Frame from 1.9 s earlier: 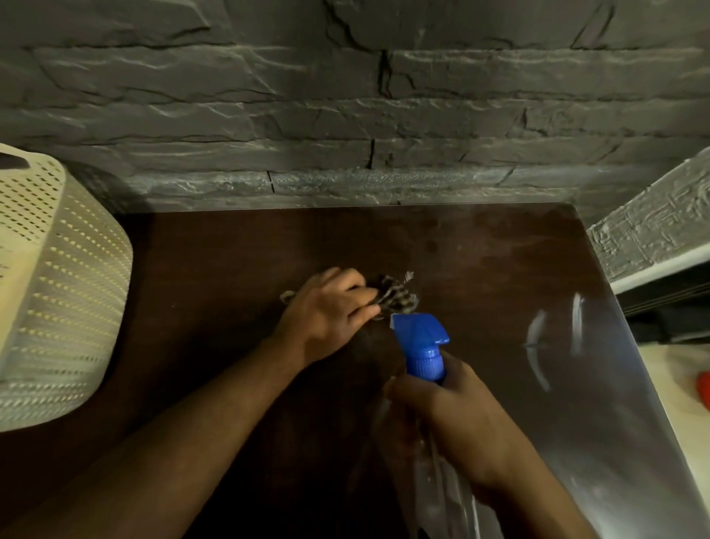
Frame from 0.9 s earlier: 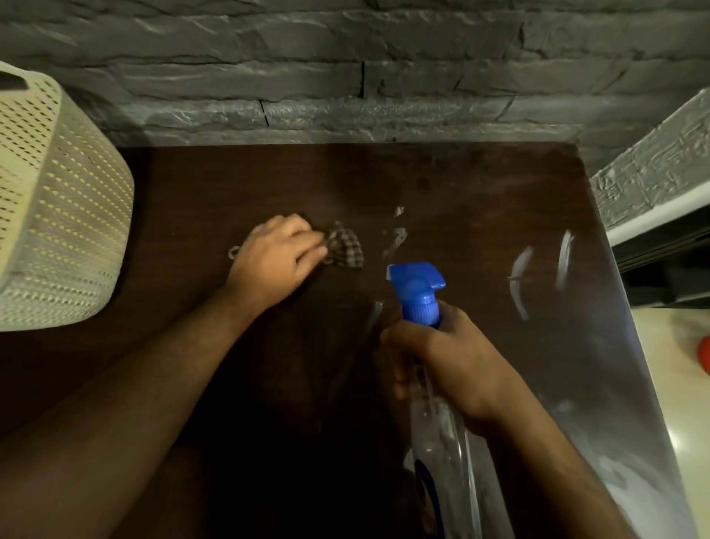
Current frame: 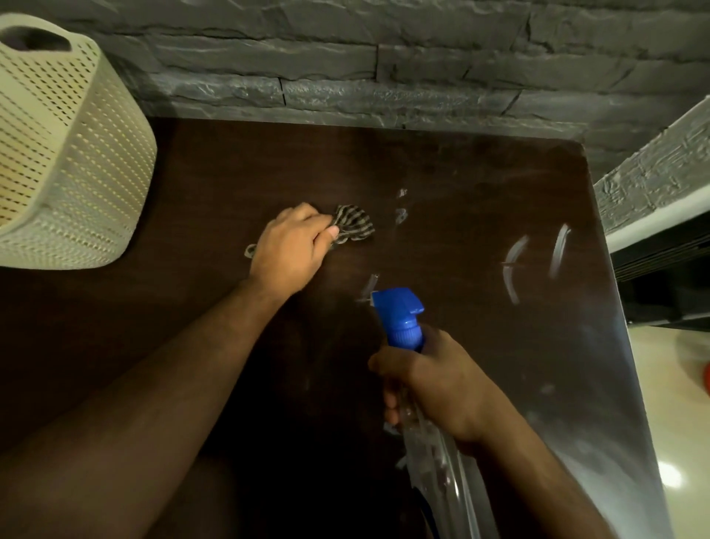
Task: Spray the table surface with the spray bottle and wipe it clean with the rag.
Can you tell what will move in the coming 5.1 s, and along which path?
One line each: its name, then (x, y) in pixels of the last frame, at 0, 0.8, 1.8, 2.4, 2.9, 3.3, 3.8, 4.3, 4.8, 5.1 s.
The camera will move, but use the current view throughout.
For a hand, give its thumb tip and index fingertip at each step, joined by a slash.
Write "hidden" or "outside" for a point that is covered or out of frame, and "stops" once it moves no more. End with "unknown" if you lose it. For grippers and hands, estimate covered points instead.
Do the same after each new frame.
clear spray bottle with blue nozzle: (425, 431) (426, 472) (367, 519) outside outside outside outside outside outside outside
dark checkered rag: (338, 226) (325, 304) (337, 321) (312, 362) (326, 405) (320, 263) (337, 402) (346, 414) (352, 395) (303, 377)
left hand: (330, 226)/(326, 219) (306, 302)/(305, 291) (321, 316)/(321, 304) (299, 351)/(299, 337) (313, 420)/(316, 402) (310, 267)/(305, 258) (315, 410)/(317, 393) (333, 434)/(334, 411) (334, 419)/(330, 404) (291, 385)/(286, 374)
right hand: (373, 361)/(380, 359) (370, 396)/(375, 386) (324, 423)/(337, 415) (336, 470)/(345, 452) (328, 498)/(334, 473) (334, 494)/(345, 465) (334, 507)/(340, 485) outside/(353, 525) outside outside

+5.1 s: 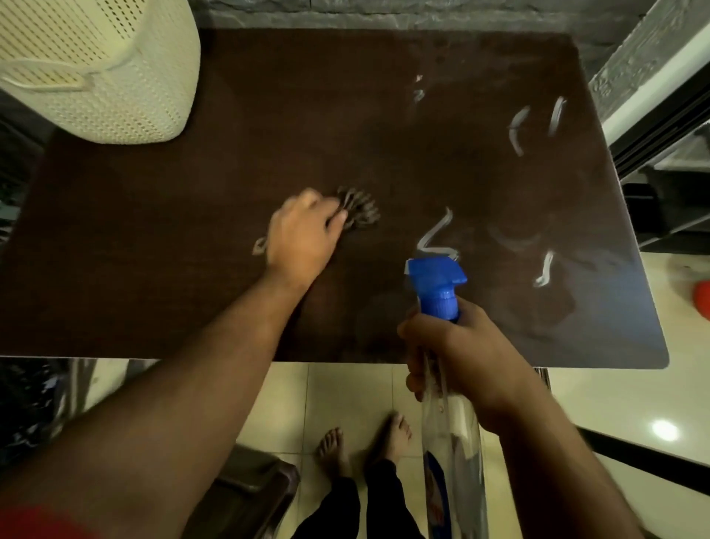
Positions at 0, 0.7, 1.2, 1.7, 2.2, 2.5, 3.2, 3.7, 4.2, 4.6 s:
clear spray bottle with blue nozzle: (447, 408) (466, 474) (484, 506) (470, 522) (478, 509) (474, 478) (432, 339) (438, 230) (462, 129) (462, 86)
dark checkered rag: (347, 210) (354, 208) (344, 263) (379, 339) (386, 349) (385, 287) (386, 194) (391, 117) (390, 44) (392, 27)
left hand: (338, 213)/(331, 213) (355, 218)/(345, 218) (339, 273)/(331, 264) (372, 354)/(375, 335) (379, 353)/(379, 338) (379, 290)/(379, 275) (379, 193)/(378, 187) (386, 109)/(383, 102) (385, 39)/(379, 39) (385, 20)/(378, 27)
right hand: (397, 331)/(404, 318) (411, 395)/(417, 374) (422, 423)/(427, 399) (405, 439)/(410, 417) (414, 430)/(418, 411) (412, 393)/(417, 371) (388, 272)/(394, 260) (399, 169)/(402, 169) (423, 82)/(424, 88) (432, 35)/(434, 48)

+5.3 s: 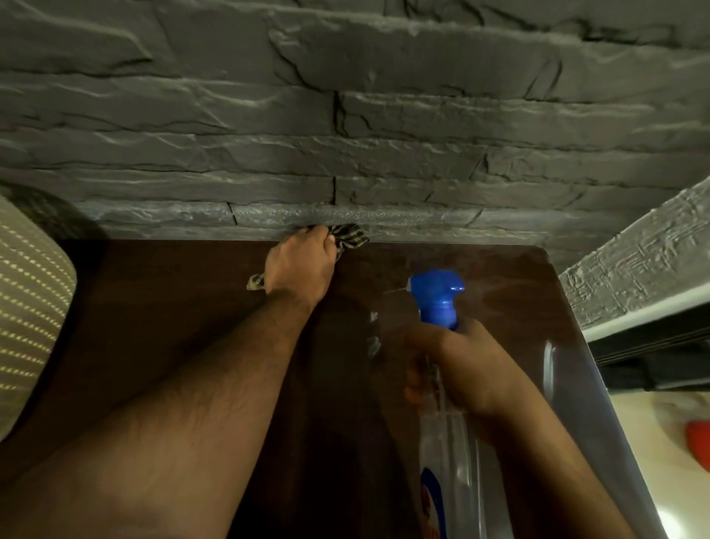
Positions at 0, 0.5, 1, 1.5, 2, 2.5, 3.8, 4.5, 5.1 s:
clear spray bottle with blue nozzle: (444, 417) (448, 448) (443, 432) (459, 436) (462, 458) (467, 487) outside outside outside
dark checkered rag: (337, 239) (348, 243) (388, 251) (385, 271) (382, 302) (369, 273) (367, 282) (377, 360) (375, 339)
left hand: (328, 233)/(324, 243) (346, 242)/(334, 245) (391, 256)/(383, 253) (382, 269)/(374, 271) (378, 289)/(376, 284) (365, 272)/(360, 266) (371, 292)/(358, 299) (373, 367)/(363, 357) (370, 343)/(354, 338)
right hand: (399, 339)/(404, 342) (399, 373)/(401, 363) (400, 385)/(401, 376) (412, 394)/(420, 375) (415, 411)/(419, 391) (416, 438)/(425, 415) (437, 468)/(444, 456) outside/(456, 532) outside

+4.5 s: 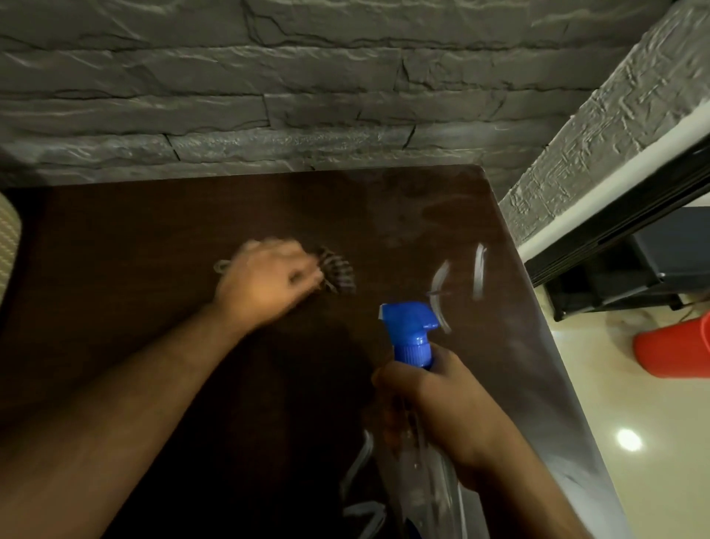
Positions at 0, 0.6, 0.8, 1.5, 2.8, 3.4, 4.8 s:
clear spray bottle with blue nozzle: (423, 451) outside outside outside outside outside outside
dark checkered rag: (324, 270) (321, 253) (357, 286) (337, 369) (386, 408) (350, 438) (371, 470)
left hand: (318, 274)/(313, 272) (315, 255)/(303, 256) (355, 290)/(344, 289) (326, 365)/(316, 355) (383, 423)/(372, 414) (342, 454)/(335, 443) (371, 483)/(357, 470)
right hand: (372, 381)/(380, 374) (398, 464)/(402, 450) (399, 473)/(402, 453) (424, 509)/(428, 494) outside outside outside

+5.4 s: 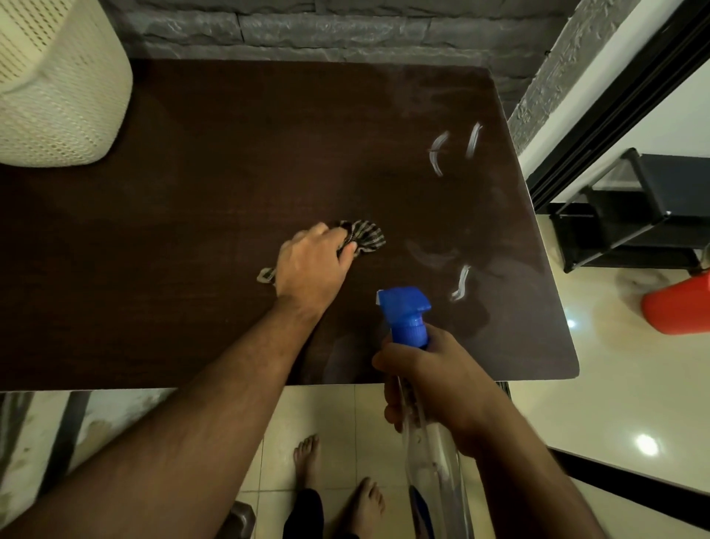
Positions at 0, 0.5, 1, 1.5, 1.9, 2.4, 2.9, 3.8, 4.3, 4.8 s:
clear spray bottle with blue nozzle: (425, 430) (430, 441) (431, 476) (435, 473) (438, 418) (441, 330) (430, 198) (442, 103) (461, 84) (462, 92)
dark checkered rag: (353, 237) (362, 298) (366, 351) (358, 418) (371, 277) (377, 209) (374, 131) (374, 57) (377, 52) (409, 87)
left hand: (352, 242)/(342, 238) (360, 309)/(351, 304) (364, 367)/(362, 356) (352, 409)/(351, 401) (369, 275)/(363, 267) (373, 209)/(366, 206) (373, 120)/(366, 126) (368, 52)/(362, 67) (371, 45)/(367, 65) (407, 79)/(399, 87)
right hand: (371, 360)/(377, 343) (373, 363)/(377, 350) (371, 387)/(374, 370) (379, 389)/(384, 375) (385, 338)/(391, 325) (398, 271)/(399, 263) (395, 154)/(401, 154) (417, 69)/(419, 77) (440, 34)/(440, 43) (432, 62)/(434, 73)

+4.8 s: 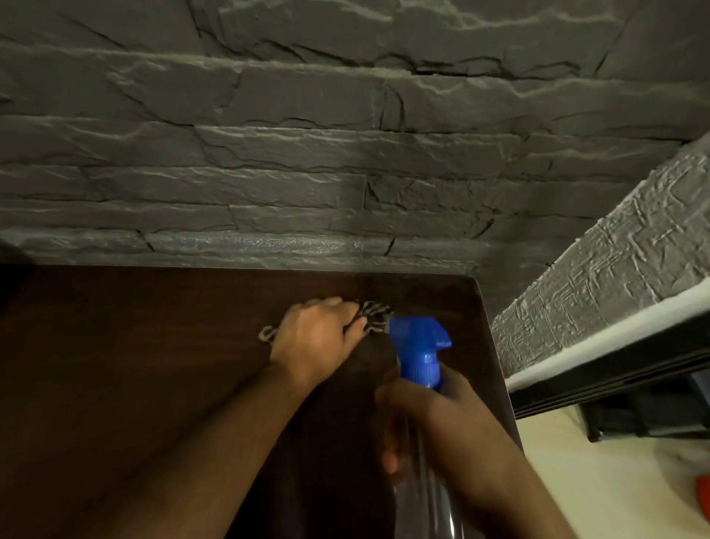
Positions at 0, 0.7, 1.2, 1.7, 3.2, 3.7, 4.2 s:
clear spray bottle with blue nozzle: (422, 461) (438, 485) (449, 535) outside outside outside outside
dark checkered rag: (365, 317) (381, 321) (364, 322) (359, 303) (403, 499) (308, 314) (386, 385)
left hand: (361, 312)/(354, 309) (369, 318)/(362, 315) (359, 323)/(350, 323) (362, 303)/(353, 309) (404, 516)/(393, 504) (304, 311)/(295, 305) (387, 379)/(376, 381)
right hand: (371, 395)/(379, 390) (386, 438)/(394, 420) (401, 480)/(406, 457) (386, 532)/(393, 502) outside outside outside

